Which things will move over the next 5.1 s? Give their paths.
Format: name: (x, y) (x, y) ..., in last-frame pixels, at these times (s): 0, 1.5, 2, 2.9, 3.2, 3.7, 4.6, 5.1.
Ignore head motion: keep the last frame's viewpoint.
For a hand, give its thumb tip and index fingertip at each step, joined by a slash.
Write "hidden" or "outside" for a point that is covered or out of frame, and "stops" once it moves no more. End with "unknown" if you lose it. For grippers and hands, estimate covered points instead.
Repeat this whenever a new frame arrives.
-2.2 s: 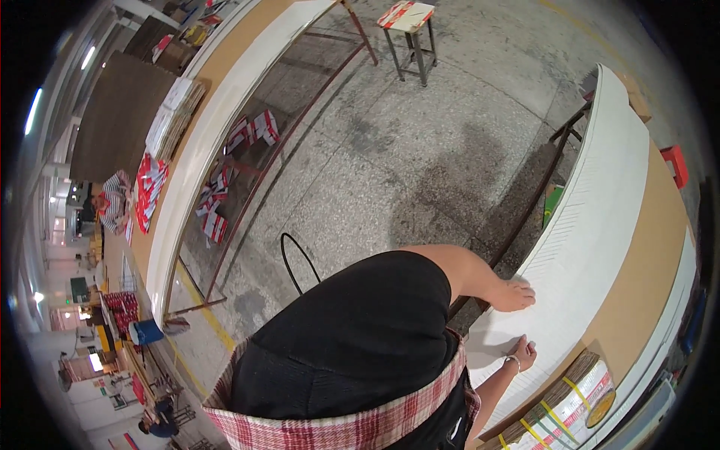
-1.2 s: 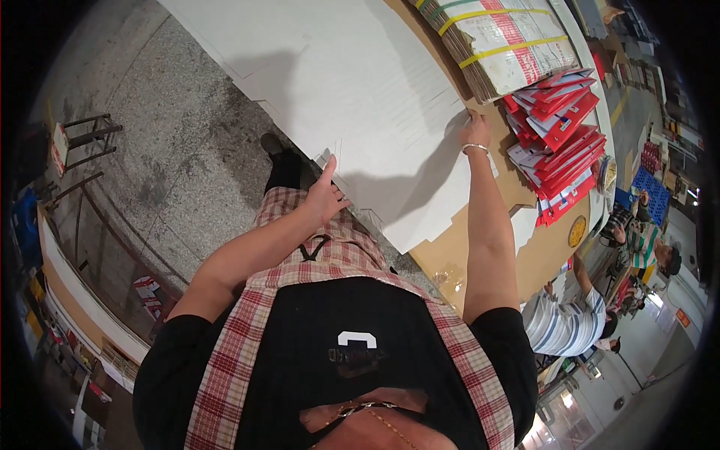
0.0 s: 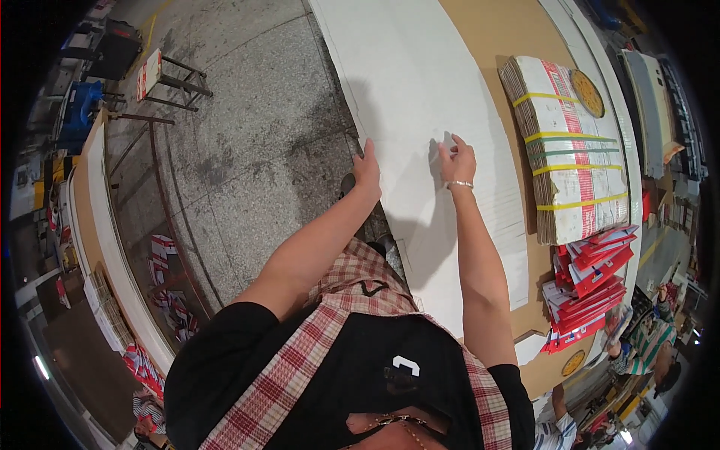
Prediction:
long fanned row of white cardboard blanks: (419, 118) (426, 118) (428, 122) (422, 116) (420, 119) (422, 114) (423, 108) (426, 149)
left hand: (367, 141)/(368, 149) (376, 117)/(371, 125) (374, 144)/(381, 153) (377, 157)/(385, 168) (382, 160)/(387, 171) (371, 129)/(384, 137) (365, 142)/(377, 163) (381, 169)/(389, 187)
right hand: (439, 147)/(453, 137) (448, 130)/(456, 133) (530, 272)/(491, 241) (494, 172)/(501, 152) (504, 182)/(511, 172) (500, 161)/(509, 150) (503, 184)/(515, 171) (513, 237)/(522, 224)

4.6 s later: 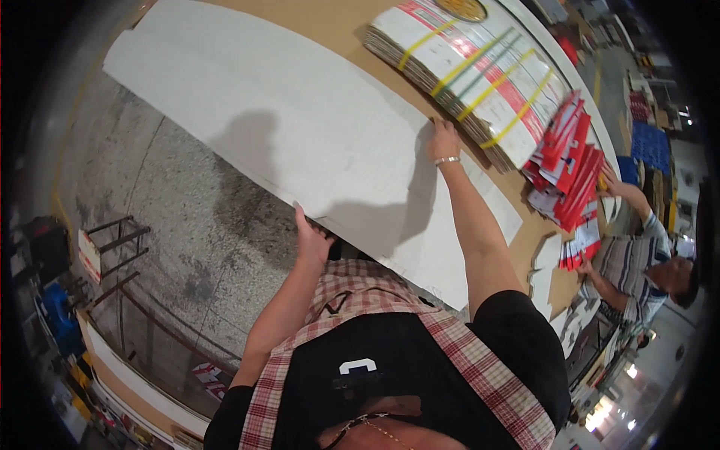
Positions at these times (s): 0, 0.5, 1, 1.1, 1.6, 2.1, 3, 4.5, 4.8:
long fanned row of white cardboard blanks: (321, 129) (333, 155) (324, 132) (320, 124) (318, 109) (303, 96) (274, 89) (271, 106) (379, 165)
left hand: (297, 204)/(319, 206) (326, 215)/(344, 217) (288, 188)/(302, 183) (265, 172)/(281, 167) (244, 149)/(259, 154) (217, 124)/(236, 135) (174, 95)/(178, 115) (151, 83)/(170, 79) (145, 106)/(157, 121)
right hand: (437, 137)/(439, 118) (477, 174)/(477, 157) (438, 135)/(443, 118) (423, 115)/(429, 101) (386, 81)/(391, 72) (348, 54)/(355, 51) (208, 51)/(214, 50) (246, 25)/(253, 20) (229, 61)/(235, 42)

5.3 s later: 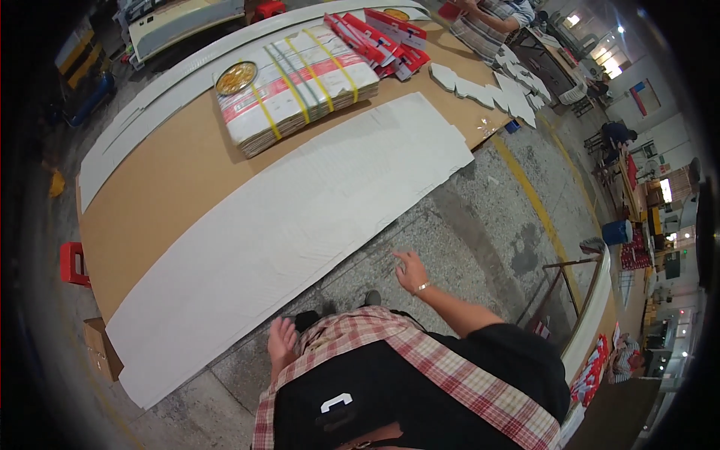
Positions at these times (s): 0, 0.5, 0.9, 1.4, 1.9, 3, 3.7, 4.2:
stack of white die-cut box blanks: (484, 93) (484, 93) (484, 93) (484, 93) (484, 93) (484, 93) (486, 111) (496, 103)
left hand: (269, 323)/(276, 320) (428, 273)/(422, 270) (466, 217)/(462, 218) (459, 183)/(462, 187) (435, 186)/(437, 202) (435, 194)/(436, 200) (481, 116)/(469, 101) (493, 97)/(471, 85)
right hand: (398, 269)/(396, 255) (523, 225)/(527, 207) (635, 127)/(646, 111) (595, 81)/(602, 65) (421, 104)/(410, 98) (399, 113)/(388, 105) (512, 102)/(515, 108) (529, 90)/(528, 91)

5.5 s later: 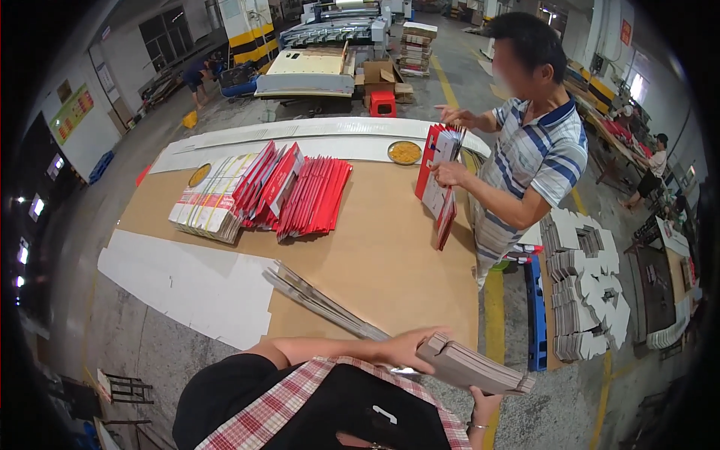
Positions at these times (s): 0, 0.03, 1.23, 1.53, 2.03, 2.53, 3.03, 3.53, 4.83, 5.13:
stack of white die-cut box blanks: (394, 343) (394, 344) (406, 343) (406, 358) (400, 356) (404, 357) (407, 358) (407, 357) (366, 324) (303, 341)
left hand: (431, 367)/(443, 335) (426, 366)/(440, 330) (358, 334)/(367, 321) (362, 358)/(369, 350) (354, 297)/(347, 287) (318, 294)/(306, 294) (323, 292)/(308, 292) (310, 282)/(314, 294) (266, 318)/(261, 315) (213, 361)/(210, 357)
right hand: (470, 387)/(493, 376) (469, 388)/(493, 378) (495, 362)/(503, 358) (480, 369)/(489, 370) (494, 370)/(488, 379) (488, 381)/(481, 388) (490, 382)/(485, 388) (494, 357)/(502, 360) (477, 284)/(483, 299) (416, 277)/(433, 289)

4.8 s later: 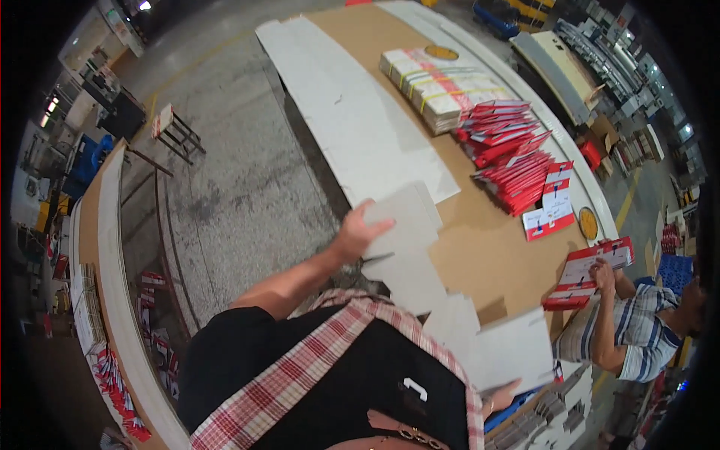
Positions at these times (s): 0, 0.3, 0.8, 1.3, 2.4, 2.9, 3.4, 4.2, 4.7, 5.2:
stack of white die-cut box blanks: (444, 315) (390, 271) (359, 200) (375, 173) (392, 186) (401, 188) (406, 179) (408, 187) (419, 193) (411, 198)
left hand: (392, 222)/(388, 213) (291, 196)/(290, 189) (262, 131)/(268, 134) (302, 95)/(307, 106) (336, 112)/(338, 120) (341, 113)/(345, 122) (377, 115)/(383, 105) (367, 122)/(378, 111) (399, 131)/(412, 118) (339, 113)/(346, 105)
right hand: (519, 378)/(505, 389) (509, 327)/(501, 346) (488, 239)/(494, 263) (474, 222)/(472, 250) (472, 229)/(470, 253) (402, 222)/(432, 209) (405, 226)/(434, 213) (408, 229)/(436, 216) (417, 236)/(441, 225) (411, 235)/(440, 224)

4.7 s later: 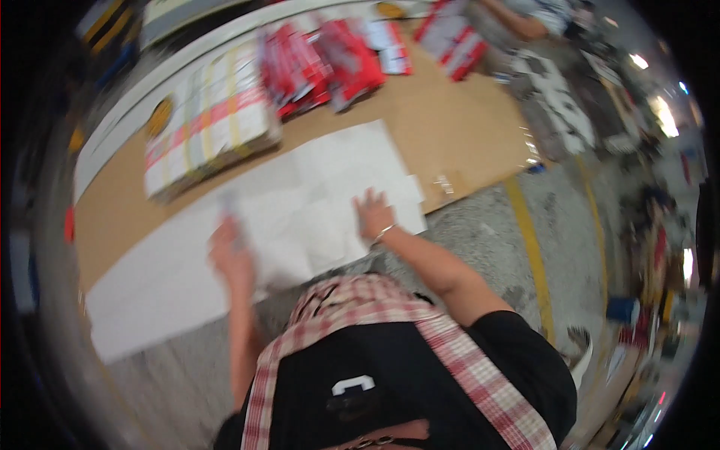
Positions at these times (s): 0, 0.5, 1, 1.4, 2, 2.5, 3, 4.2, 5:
stack of white die-cut box blanks: (324, 225) (323, 234) (320, 232) (323, 228) (329, 226) (336, 228) (336, 222) (297, 248) (305, 247)
left hand: (243, 244)/(225, 220) (204, 312)/(191, 299) (211, 301)/(214, 294) (242, 279)/(221, 256) (211, 289)/(210, 281) (275, 261)/(262, 223) (211, 304)/(219, 288) (235, 279)/(228, 277) (250, 278)/(236, 271)
right hand: (363, 230)/(355, 199) (362, 237)/(355, 200) (364, 238)/(354, 199) (368, 236)/(358, 197) (370, 232)/(363, 194) (377, 230)/(369, 192) (381, 226)/(373, 188) (353, 236)/(346, 201) (362, 234)/(355, 198)

